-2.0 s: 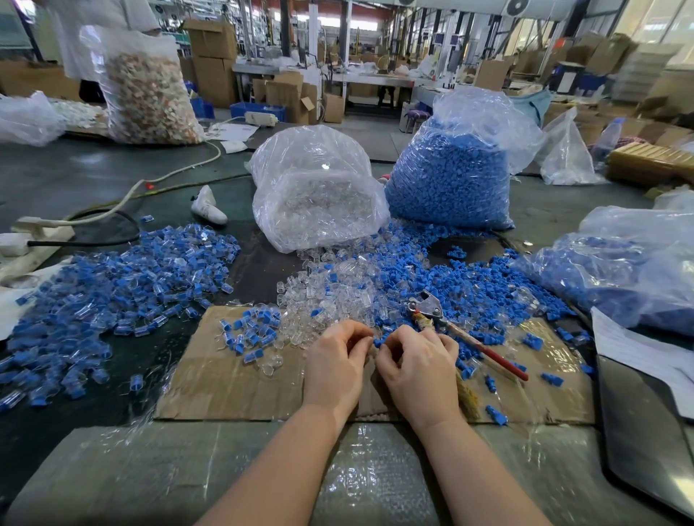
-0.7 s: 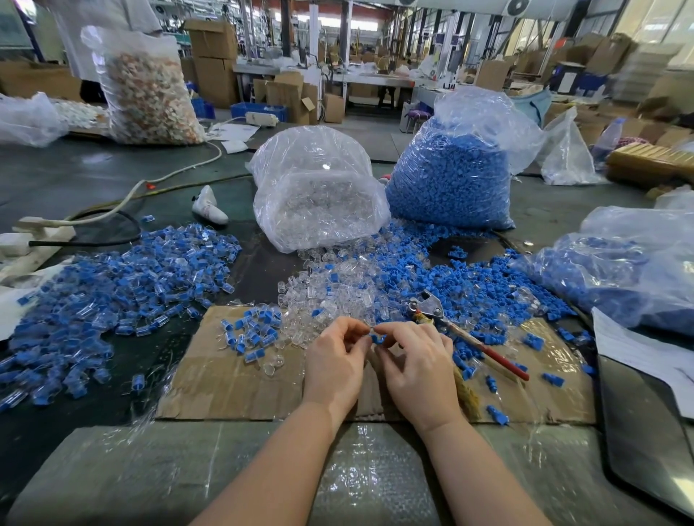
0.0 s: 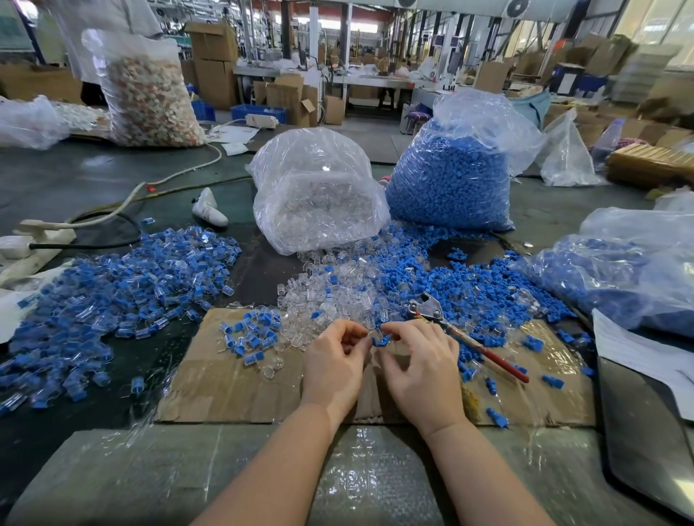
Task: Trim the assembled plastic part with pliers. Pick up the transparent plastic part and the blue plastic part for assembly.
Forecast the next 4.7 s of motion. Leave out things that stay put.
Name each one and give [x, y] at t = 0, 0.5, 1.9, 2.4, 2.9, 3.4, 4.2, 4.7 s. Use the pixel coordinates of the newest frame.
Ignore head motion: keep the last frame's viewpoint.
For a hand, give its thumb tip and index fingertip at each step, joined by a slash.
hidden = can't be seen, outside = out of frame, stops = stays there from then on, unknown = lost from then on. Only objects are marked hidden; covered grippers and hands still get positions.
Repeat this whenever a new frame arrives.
pliers with red and yellow handles: [458, 339] [446, 333] [401, 340] [396, 340] [428, 323] [452, 326] [466, 338] [466, 338]
small transparent plastic part: [367, 336] [364, 331] [353, 307] [350, 305] hidden hidden hidden hidden
left hand: [370, 334]/[373, 334] [366, 332]/[368, 327] [349, 304]/[351, 299] [346, 305]/[349, 300] [326, 300]/[330, 301] [279, 303]/[287, 291] [374, 340]/[378, 324] [374, 342]/[378, 322]
right hand: [379, 347]/[381, 329] [432, 342]/[461, 335] [400, 354]/[402, 358] [380, 360]/[378, 356] [411, 335]/[429, 325] [435, 329]/[470, 305] [406, 324]/[394, 316] [396, 343]/[389, 340]

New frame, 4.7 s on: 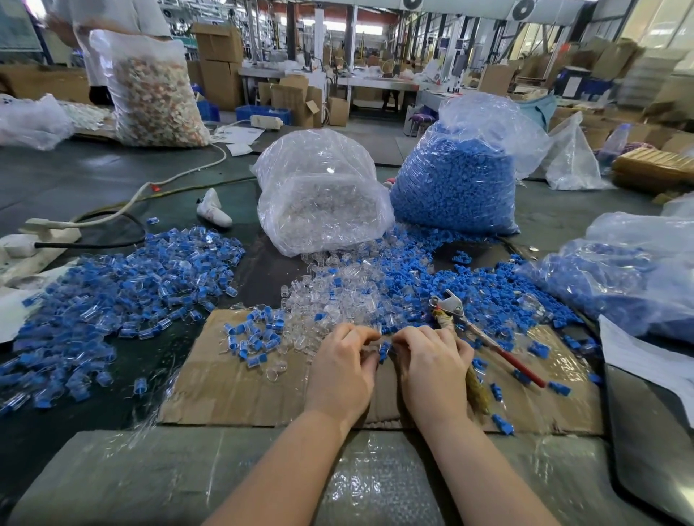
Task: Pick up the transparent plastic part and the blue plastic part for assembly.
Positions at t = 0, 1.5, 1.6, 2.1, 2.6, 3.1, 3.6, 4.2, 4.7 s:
small blue plastic part: hidden hidden hidden hidden [370, 355] [370, 355] [364, 355] [390, 345] hidden
left hand: [377, 346]/[382, 326] [374, 339]/[377, 341] [372, 335]/[376, 338] [370, 334]/[374, 342] [358, 326]/[361, 322] [268, 304]/[275, 295] [351, 323]/[356, 315] [380, 345]/[383, 332] [375, 345]/[377, 338]
right hand: [400, 348]/[393, 344] [388, 345]/[390, 355] [392, 345]/[389, 352] [375, 351]/[381, 348] [393, 358]/[394, 338] [398, 359]/[392, 347] [365, 362]/[362, 349] [400, 355]/[387, 335] [388, 346]/[390, 346]

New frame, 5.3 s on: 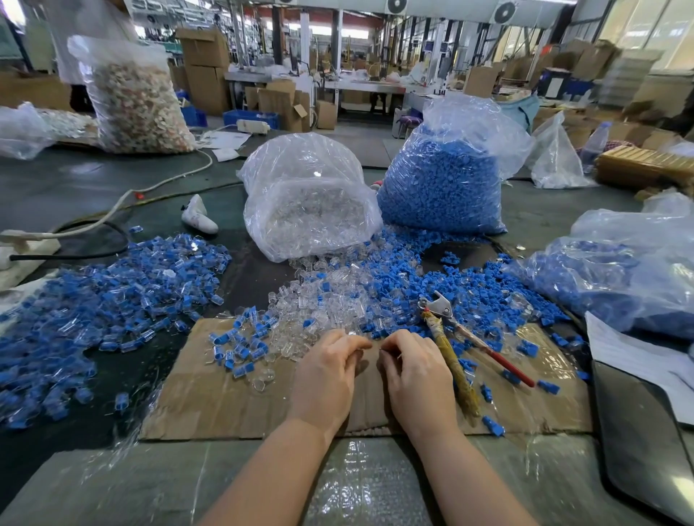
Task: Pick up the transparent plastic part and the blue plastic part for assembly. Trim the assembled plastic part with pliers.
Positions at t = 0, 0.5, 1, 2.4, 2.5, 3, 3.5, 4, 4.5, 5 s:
pliers with red and yellow handles: [460, 346] [460, 346] [460, 346] [460, 346] [460, 346] [448, 329] [446, 326] [397, 355] [397, 352] [401, 356]
small blue plastic part: hidden [378, 349] [373, 344] [368, 352] [367, 352] [367, 355] [368, 349] [346, 315] [347, 313] [352, 316]
small transparent plastic part: [363, 349] [369, 351] [358, 347] [362, 351] [362, 351] [363, 353] [362, 347] [343, 319] stops
left hand: [362, 346]/[373, 336] [368, 349]/[371, 344] [357, 342]/[364, 344] [364, 345]/[370, 348] [367, 348]/[370, 349] [367, 351]/[369, 350] [364, 347]/[367, 345] [340, 319]/[344, 317] stops
right hand: [384, 353]/[383, 357] [382, 348]/[384, 353] [378, 348]/[382, 356] [363, 360]/[363, 346] [361, 362]/[363, 347] [430, 333]/[468, 311] [438, 332]/[458, 338] [395, 382]/[394, 380] [405, 378]/[387, 366] [397, 368]/[403, 381]

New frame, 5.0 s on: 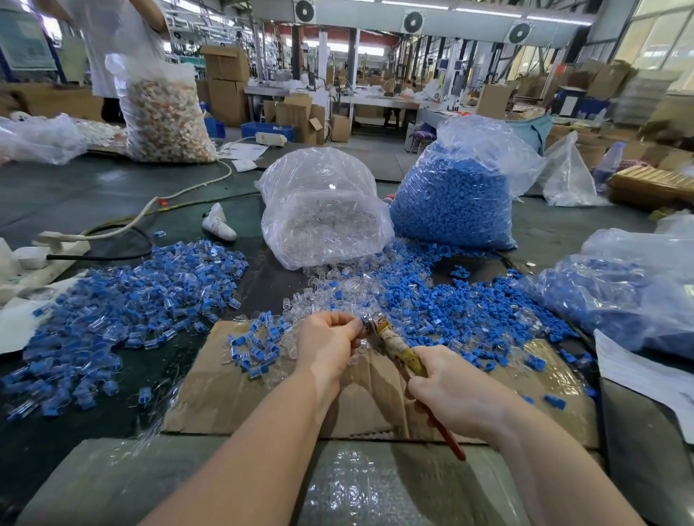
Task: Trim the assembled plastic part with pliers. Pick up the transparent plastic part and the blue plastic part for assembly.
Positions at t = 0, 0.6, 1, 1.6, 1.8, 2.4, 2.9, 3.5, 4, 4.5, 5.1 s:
pliers with red and yellow handles: [410, 361] [450, 347] [458, 345] [458, 338] [470, 357] stops
left hand: [356, 323]/[359, 322] [273, 306]/[278, 305] [291, 316]/[291, 306] [370, 350]/[378, 336] [373, 353]/[379, 336] [368, 352]/[380, 335] [380, 358]/[383, 339] [394, 357]/[395, 327] [391, 360]/[397, 334] [392, 369]/[388, 365] [384, 368]/[387, 361]
right hand: [406, 375]/[411, 386] [428, 353]/[457, 323] [439, 349]/[471, 328] [432, 349]/[465, 317] [426, 348]/[419, 325] [410, 372]/[401, 353] [390, 365]/[382, 354] [411, 360]/[397, 337] [400, 363]/[393, 361] [407, 366]/[399, 335] [398, 367]/[391, 358]

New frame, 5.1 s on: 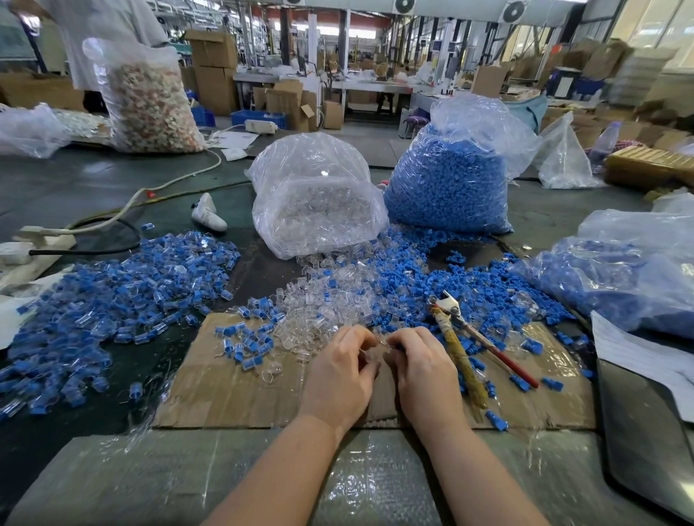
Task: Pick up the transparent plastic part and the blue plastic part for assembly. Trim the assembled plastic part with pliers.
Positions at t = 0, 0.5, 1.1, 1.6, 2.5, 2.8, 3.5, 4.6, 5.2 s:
pliers with red and yellow handles: [466, 343] [466, 343] [466, 343] [466, 343] [466, 343] [466, 343] [460, 334] [400, 351] [398, 352]
small blue plastic part: hidden hidden [382, 345] [378, 345] [372, 348] [373, 348] [373, 349] [352, 313] [349, 314]
small transparent plastic part: hidden [380, 352] [364, 344] [370, 344] [367, 344] [368, 346] [369, 346] [349, 317] [346, 317]
left hand: [380, 356]/[383, 349] [386, 355]/[377, 353] [366, 343]/[373, 330] [370, 345]/[378, 336] [363, 345]/[375, 339] [366, 343]/[375, 340] [369, 347]/[375, 342] [344, 315]/[348, 311] [342, 313]/[346, 309]
right hand: [395, 354]/[387, 346] [390, 350]/[385, 345] [384, 344]/[385, 346] [380, 344]/[385, 351] [372, 356]/[371, 338] [369, 357]/[369, 341] [448, 347]/[487, 333] [399, 385]/[392, 375] [398, 381]/[383, 374]

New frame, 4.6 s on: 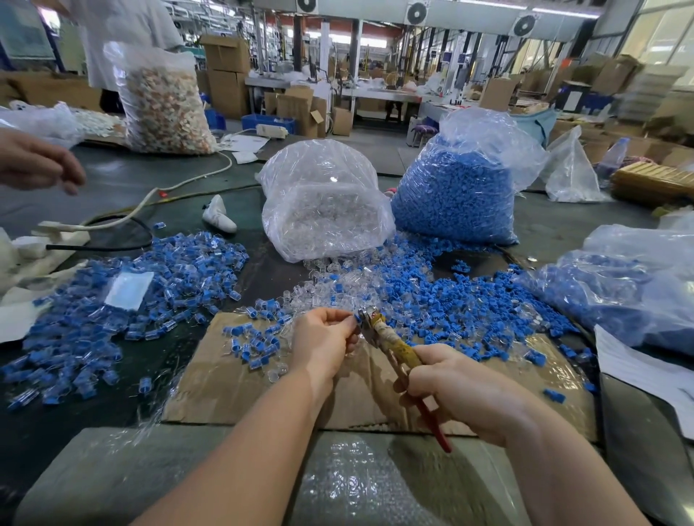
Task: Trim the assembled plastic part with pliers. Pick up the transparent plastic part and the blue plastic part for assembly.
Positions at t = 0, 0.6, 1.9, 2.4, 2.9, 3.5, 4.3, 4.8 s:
pliers with red and yellow handles: [406, 356] [404, 356] [455, 336] [460, 339] [467, 349] stops
small transparent plastic part: hidden hidden hidden [358, 338] [363, 341] [373, 353] [367, 349] [372, 357]
left hand: [350, 319]/[354, 315] [348, 317]/[353, 313] [251, 310]/[265, 299] [363, 334]/[362, 317] [366, 340]/[366, 322] [376, 351]/[380, 337] [368, 347]/[372, 347] [369, 351]/[375, 346]
right hand: [403, 390]/[396, 379] [402, 385]/[388, 378] [435, 341]/[469, 309] [439, 344]/[474, 318] [407, 339]/[410, 328] [389, 354]/[384, 345] [382, 353]/[382, 354] [377, 357]/[384, 365]

